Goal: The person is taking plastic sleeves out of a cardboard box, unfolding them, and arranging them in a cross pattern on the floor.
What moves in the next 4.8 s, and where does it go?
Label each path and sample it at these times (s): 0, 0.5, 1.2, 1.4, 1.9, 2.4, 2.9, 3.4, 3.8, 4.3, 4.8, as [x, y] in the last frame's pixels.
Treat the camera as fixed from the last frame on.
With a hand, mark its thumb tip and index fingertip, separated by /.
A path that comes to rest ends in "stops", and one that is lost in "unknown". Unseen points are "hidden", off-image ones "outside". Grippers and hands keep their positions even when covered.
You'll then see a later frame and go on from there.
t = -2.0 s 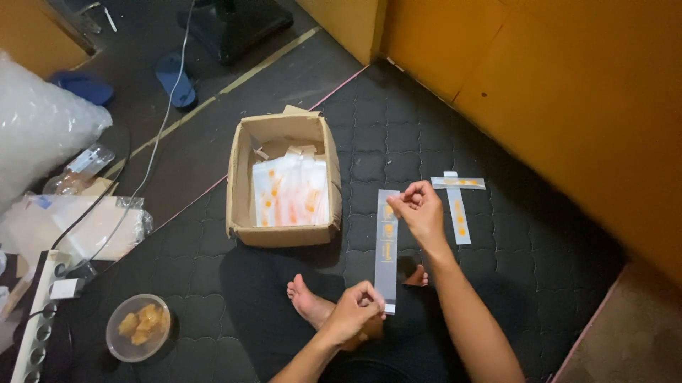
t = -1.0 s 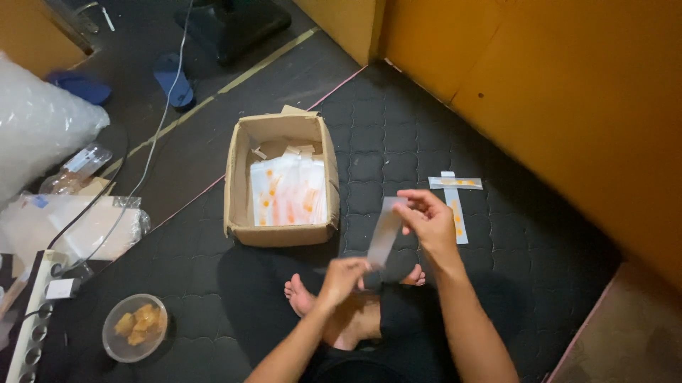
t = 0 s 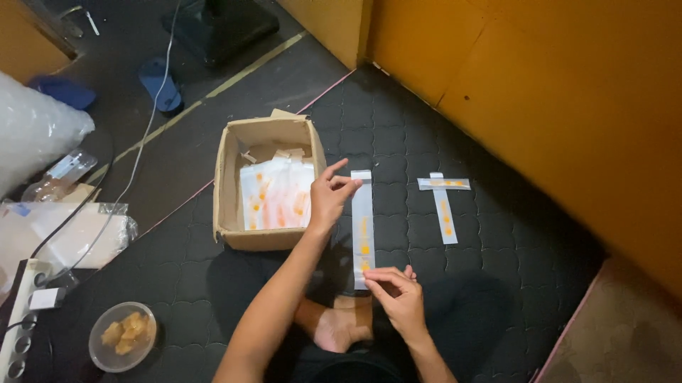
translucent plastic sleeve with orange print: [363, 230] [363, 230] [378, 230] [376, 229] [374, 229] [371, 230] [354, 220] [356, 235] [364, 234] [368, 233] [370, 239]
left hand: [358, 184]/[346, 162] [361, 183]/[356, 168] [324, 230]/[322, 235] [320, 230]/[318, 235] [320, 229]/[319, 234] [320, 233]/[317, 238] [312, 232]/[310, 237] [321, 240]/[320, 244] [315, 237]/[314, 242] [317, 235]/[317, 241] [318, 238]/[322, 229]
right hand: [367, 286]/[366, 278] [364, 286]/[372, 277] [431, 232]/[446, 220] [427, 231]/[443, 217] [427, 231]/[443, 218] [407, 239]/[413, 218] [389, 268]/[343, 233] [363, 234]/[358, 235] [400, 231]/[397, 230] [410, 232]/[407, 228] [418, 242]/[419, 236]

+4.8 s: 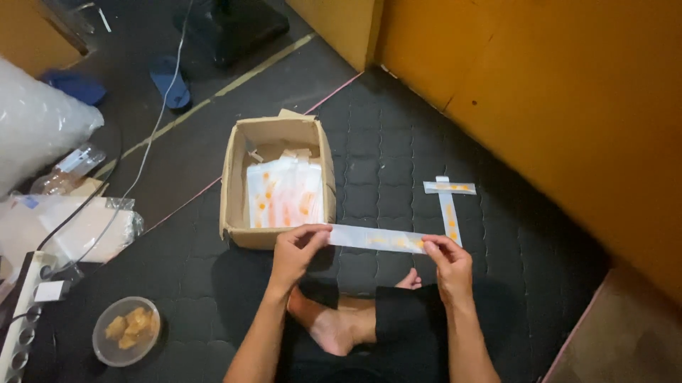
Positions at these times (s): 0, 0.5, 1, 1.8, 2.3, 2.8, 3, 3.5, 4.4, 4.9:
translucent plastic sleeve with orange print: [376, 239] [370, 236] [374, 240] [385, 244] [424, 236] [448, 225] [459, 222] [455, 212] [455, 205] [456, 202]
folded plastic sleeve with orange print: [450, 188] [450, 188] [450, 188] [450, 188] [450, 188] [450, 188] [450, 177] [453, 175] [440, 180] [454, 173]
left hand: [325, 237]/[329, 228] [326, 232]/[328, 222] [328, 242]/[327, 239] [349, 220]/[348, 223] [405, 203]/[404, 200] [425, 200]/[422, 195] [419, 193]/[423, 182] [424, 179]/[428, 178] [421, 197]/[420, 190] [437, 190]/[431, 177]
right hand: [424, 244]/[425, 238] [410, 246]/[415, 235] [418, 242]/[415, 240] [404, 266]/[400, 255] [413, 239]/[412, 233] [442, 228]/[441, 222] [454, 222]/[453, 217] [450, 214]/[451, 210] [450, 204]/[455, 206] [454, 201]/[460, 206]

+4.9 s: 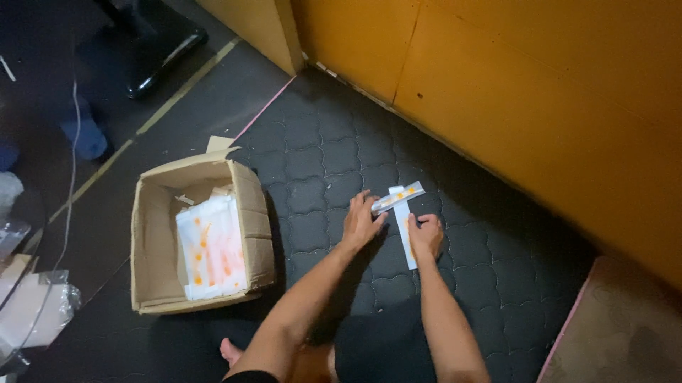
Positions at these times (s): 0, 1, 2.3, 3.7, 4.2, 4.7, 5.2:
translucent plastic sleeve with orange print: [405, 228] [377, 264] stops
folded plastic sleeve with orange print: [397, 197] [382, 217] stops
translucent plastic sleeve with orange print: hidden hidden [206, 249] [294, 283] [291, 287] [287, 285] [293, 289]
left hand: [385, 215]/[377, 200] [255, 256]/[246, 242] [206, 258]/[211, 218] [245, 285]/[249, 284] [236, 289]/[245, 286] [227, 302]/[234, 296] [234, 305]/[236, 294]
right hand: [411, 218]/[418, 222] [225, 244]/[237, 230] [218, 259]/[219, 238] [349, 281]/[345, 270] [348, 282]/[345, 273] [352, 289]/[350, 279] [354, 292]/[356, 280]

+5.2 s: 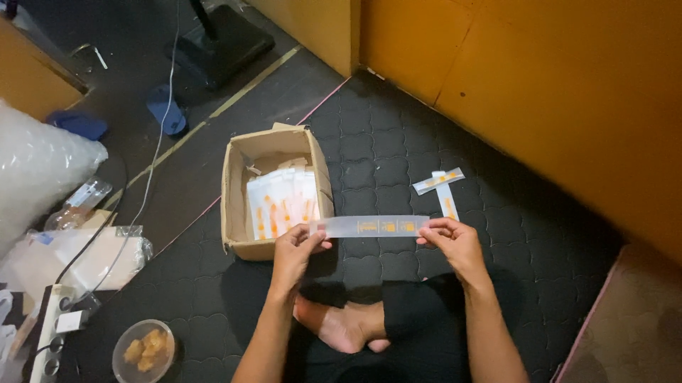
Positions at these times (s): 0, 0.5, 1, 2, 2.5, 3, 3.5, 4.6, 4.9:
translucent plastic sleeve with orange print: [371, 226] [375, 227] [379, 239] [383, 251] [381, 251] [376, 233] [371, 226] [379, 239] [379, 244]
left hand: [322, 234]/[322, 228] [323, 235]/[325, 239] [335, 245]/[337, 246] [382, 305]/[380, 303] [379, 302]/[387, 301] [369, 263]/[371, 260] [361, 188]/[344, 171] [385, 197]/[383, 191] [383, 203]/[384, 201]
right hand: [424, 231]/[424, 223] [422, 234]/[417, 231] [380, 239]/[380, 240] [386, 201]/[382, 196] [380, 204]/[378, 200] [384, 204]/[383, 201] [387, 275]/[385, 266] [365, 271]/[364, 271] [373, 283]/[368, 283]

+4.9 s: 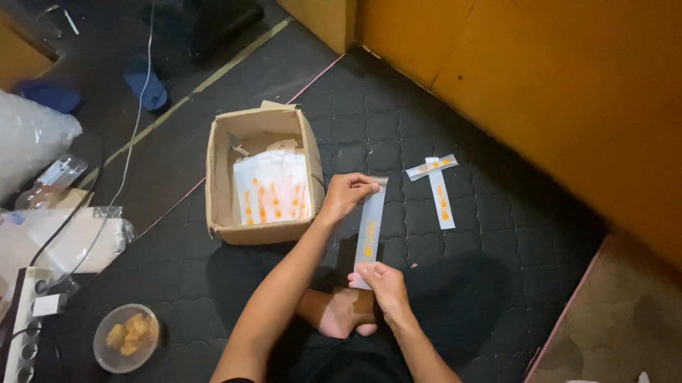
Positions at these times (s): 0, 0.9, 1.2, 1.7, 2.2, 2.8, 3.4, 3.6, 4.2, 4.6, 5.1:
folded plastic sleeve with orange print: [432, 167] [432, 167] [432, 167] [432, 167] [432, 167] [432, 167] [432, 167] [432, 167] [432, 167] [432, 167] [439, 155]
translucent plastic sleeve with orange print: [370, 231] [373, 216] [373, 218] [368, 226] [360, 224] [361, 232] [371, 234] [374, 232] [387, 224] [423, 209] [452, 194]
left hand: [375, 189]/[376, 187] [323, 213]/[322, 209] [322, 215]/[323, 211] [330, 224]/[330, 219] [314, 225]/[314, 221] [320, 221]/[321, 216] [358, 207]/[355, 205] [357, 205]/[354, 205] [369, 189]/[364, 190] [383, 166]/[385, 169] [415, 174]/[414, 162]
right hand: [362, 270]/[357, 269] [412, 216]/[411, 226] [416, 215]/[414, 223] [362, 225]/[361, 231] [413, 224]/[410, 226] [402, 231]/[405, 219] [372, 230]/[371, 230] [377, 229]/[376, 226] [387, 222]/[385, 217] [423, 210]/[422, 204] [450, 202]/[448, 198]

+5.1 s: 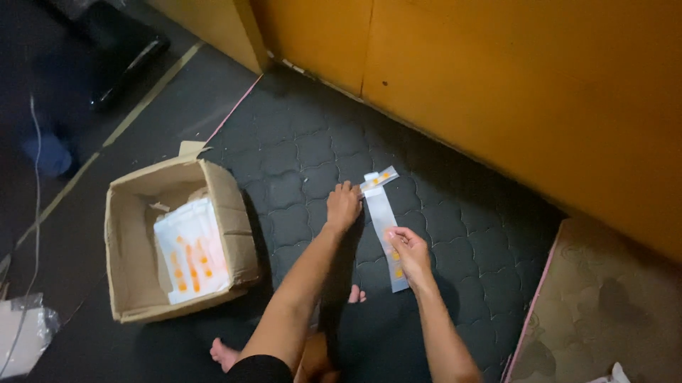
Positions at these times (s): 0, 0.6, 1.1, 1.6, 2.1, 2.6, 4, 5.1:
folded plastic sleeve with orange print: [378, 180] [374, 174] [358, 175] [359, 179] [366, 180] [378, 187] [359, 200] [359, 200]
translucent plastic sleeve with orange print: [386, 234] [399, 221] [390, 208] [387, 203] [385, 207] [385, 208] [379, 226] [379, 226]
left hand: [358, 202]/[355, 190] [358, 197]/[354, 193] [351, 202]/[349, 194] [353, 205]/[349, 198] [354, 205]/[350, 198] [355, 185]/[354, 185] [183, 276]/[175, 263] [185, 231]/[179, 217]
right hand: [390, 237]/[389, 231] [403, 224]/[402, 217] [394, 203]/[394, 202] [380, 214]/[398, 200] [381, 217]/[394, 208] [380, 217]/[394, 209] [194, 245]/[189, 237] [195, 254]/[200, 217]

